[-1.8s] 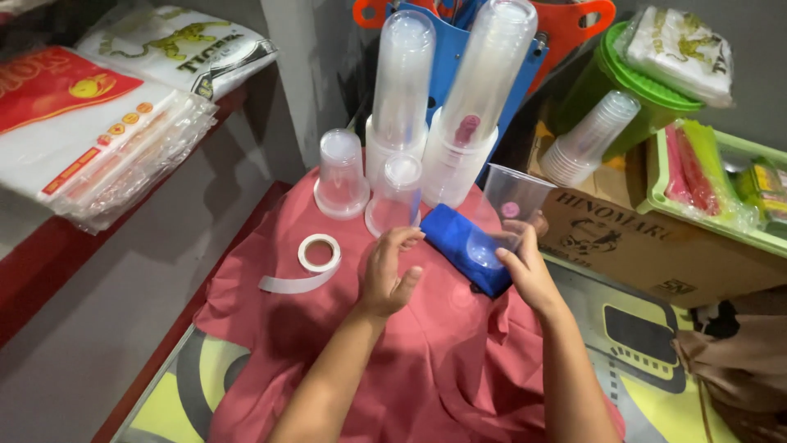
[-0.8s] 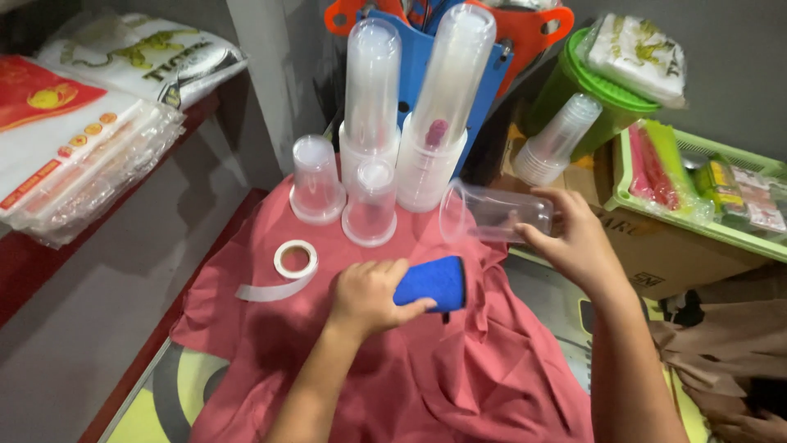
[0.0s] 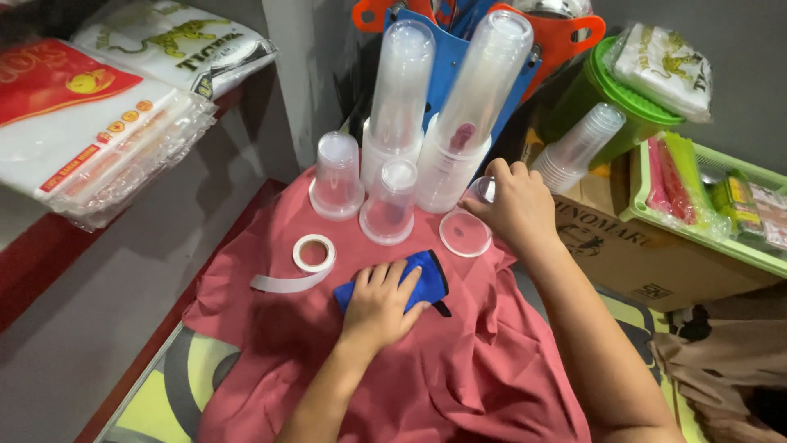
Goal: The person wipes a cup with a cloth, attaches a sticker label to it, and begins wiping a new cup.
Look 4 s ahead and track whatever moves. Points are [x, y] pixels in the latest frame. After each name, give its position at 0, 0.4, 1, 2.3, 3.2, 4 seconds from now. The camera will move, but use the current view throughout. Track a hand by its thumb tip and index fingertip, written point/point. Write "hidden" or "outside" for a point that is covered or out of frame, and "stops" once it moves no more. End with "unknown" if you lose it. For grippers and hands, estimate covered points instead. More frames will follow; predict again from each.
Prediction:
folded blue cloth: [406, 283] [403, 283] [401, 284] [393, 291] [393, 291] [368, 299]
plain clear plastic cup: [391, 201] [391, 201] [391, 201] [410, 181] [435, 192] [320, 239]
left hand: [423, 304]/[418, 269] [424, 308]/[412, 269] [421, 311]/[406, 274] [399, 266]/[362, 209] [388, 254]/[351, 216] [352, 269]/[291, 231]
right hand: [468, 205]/[493, 178] [466, 203]/[494, 180] [466, 200]/[493, 182] [422, 180]/[430, 120] [460, 214]/[505, 150] [374, 323]/[368, 286]

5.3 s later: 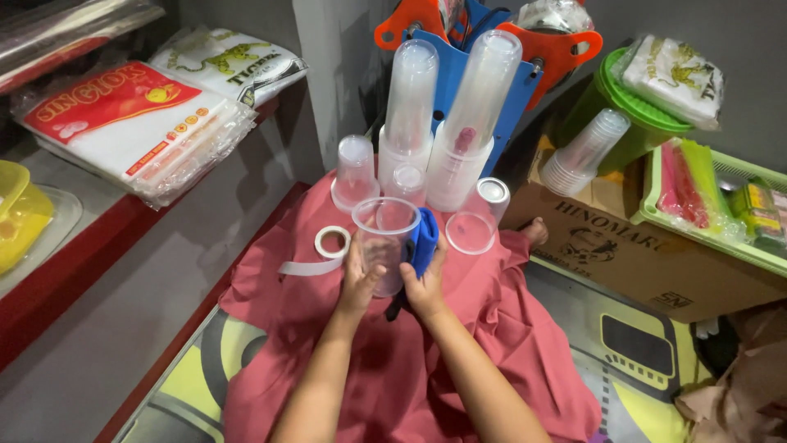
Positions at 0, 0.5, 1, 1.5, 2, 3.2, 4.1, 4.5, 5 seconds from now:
folded blue cloth: [423, 244] [422, 239] [429, 245] [430, 249] [432, 248] [434, 244] [435, 233] [439, 229] [431, 230]
plain clear plastic cup: [385, 244] [384, 240] [390, 249] [391, 245] [392, 246] [404, 260] [394, 232] [400, 236] [392, 231]
left hand: [388, 262]/[360, 222] [388, 258]/[365, 218] [386, 260]/[368, 229] [405, 269]/[372, 229] [400, 265]/[380, 229] [415, 291]/[399, 231] [415, 275]/[377, 216] stops
right hand: [403, 265]/[433, 225] [410, 261]/[428, 221] [414, 268]/[434, 220] [421, 274]/[446, 244] [414, 273]/[446, 238] [439, 257]/[443, 227] [425, 253]/[443, 221] [430, 246]/[447, 215] [420, 248]/[438, 215]

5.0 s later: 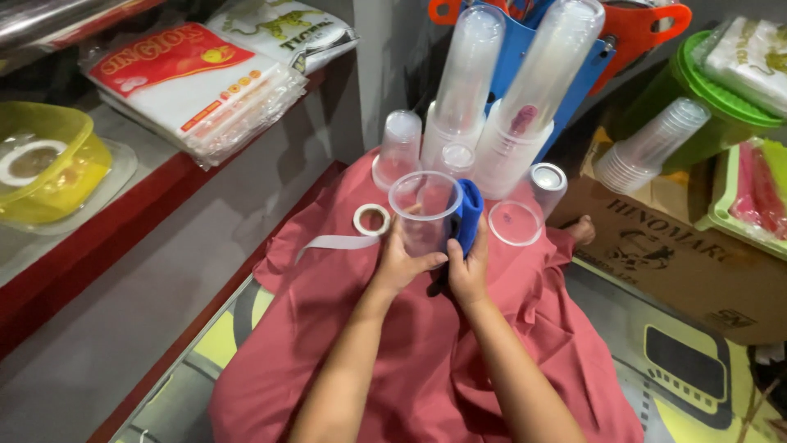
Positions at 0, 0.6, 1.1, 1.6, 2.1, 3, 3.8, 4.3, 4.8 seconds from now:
folded blue cloth: [466, 219] [475, 216] [474, 219] [481, 217] [481, 229] [473, 229] [468, 236] stops
left hand: [448, 261]/[417, 203] [449, 254]/[416, 207] [450, 256]/[421, 209] [440, 248]/[415, 203] [444, 256]/[423, 205] [433, 254]/[407, 214] stops
right hand: [453, 237]/[475, 204] [464, 234]/[486, 203] [466, 233]/[485, 203] [462, 235]/[491, 209] [459, 241]/[501, 210] [456, 250]/[487, 212] [447, 259]/[490, 223] [454, 256]/[491, 221] [457, 251]/[495, 215]

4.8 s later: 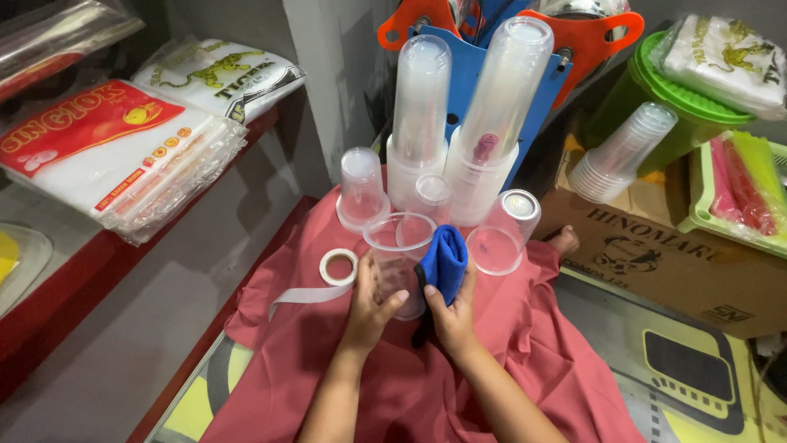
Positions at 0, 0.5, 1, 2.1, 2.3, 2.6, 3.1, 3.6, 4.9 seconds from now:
folded blue cloth: [444, 265] [432, 269] [434, 273] [440, 264] [441, 263] [438, 260] [431, 261] [433, 268] [425, 276]
right hand: [429, 283]/[465, 240] [429, 297]/[446, 250] [447, 281]/[456, 243] [451, 273]/[455, 236] [452, 272]/[457, 236] [451, 274]/[457, 242] [430, 288]/[442, 247] [426, 295]/[448, 245] [417, 303]/[439, 256]

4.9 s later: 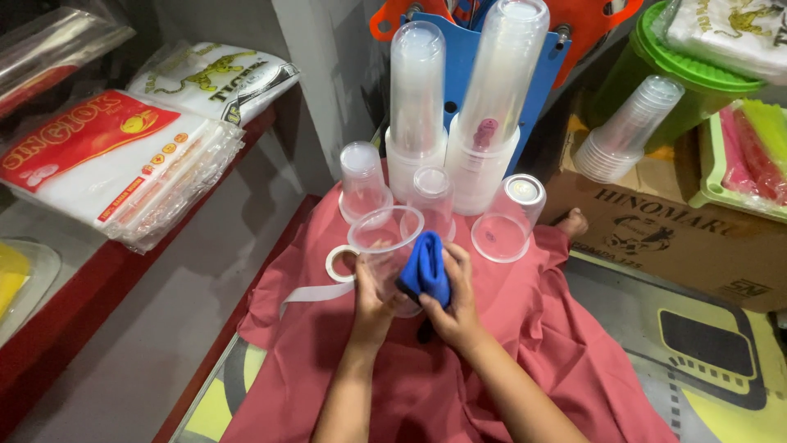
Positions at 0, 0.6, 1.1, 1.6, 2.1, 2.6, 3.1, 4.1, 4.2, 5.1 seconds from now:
folded blue cloth: [425, 271] [435, 259] [432, 265] [445, 254] [452, 255] [443, 258] [452, 253] stops
plain clear plastic cup: [387, 256] [396, 254] [396, 251] [406, 250] [413, 253] [407, 248] [410, 249] [407, 253] [408, 252] [411, 248]
left hand: [416, 291]/[378, 243] [406, 290]/[380, 235] [405, 280]/[385, 243] [394, 272]/[377, 240] [417, 283]/[407, 246] [416, 281]/[383, 239] [422, 288]/[388, 237] [418, 284]/[392, 242] [417, 284]/[392, 241] [423, 279]/[399, 235]
right hand: [419, 298]/[439, 249] [446, 281]/[451, 239] [441, 287]/[452, 246] [453, 270]/[465, 232] [458, 270]/[469, 232] [453, 276]/[464, 235] [455, 270]/[463, 228] [453, 274]/[465, 231] [455, 275]/[468, 231] [458, 272]/[472, 228]

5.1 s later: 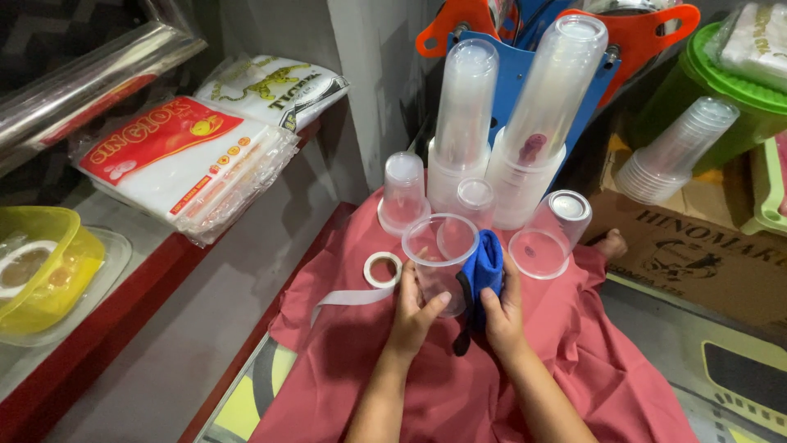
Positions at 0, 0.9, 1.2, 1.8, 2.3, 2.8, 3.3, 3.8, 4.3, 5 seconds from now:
folded blue cloth: [483, 269] [485, 268] [487, 267] [475, 268] [480, 257] [480, 258] [482, 253] [481, 241] [478, 238] [467, 242]
plain clear plastic cup: [440, 262] [443, 265] [444, 265] [435, 257] [437, 260] [438, 256] [440, 253] [438, 241] [437, 237] [431, 244]
left hand: [452, 294]/[429, 249] [456, 300]/[427, 251] [453, 300]/[426, 248] [447, 289]/[418, 252] [450, 290]/[420, 243] [445, 283]/[415, 240] [442, 280]/[409, 240] [443, 266]/[412, 232] [438, 258]/[407, 225] [424, 251]/[403, 221]
right hand: [487, 289]/[502, 246] [483, 285]/[498, 238] [482, 282]/[498, 235] [478, 287]/[498, 263] [482, 281]/[494, 246] [454, 288]/[492, 242] [465, 275]/[489, 236] [465, 262]/[491, 222] [462, 257]/[491, 218] [469, 267]/[485, 228]

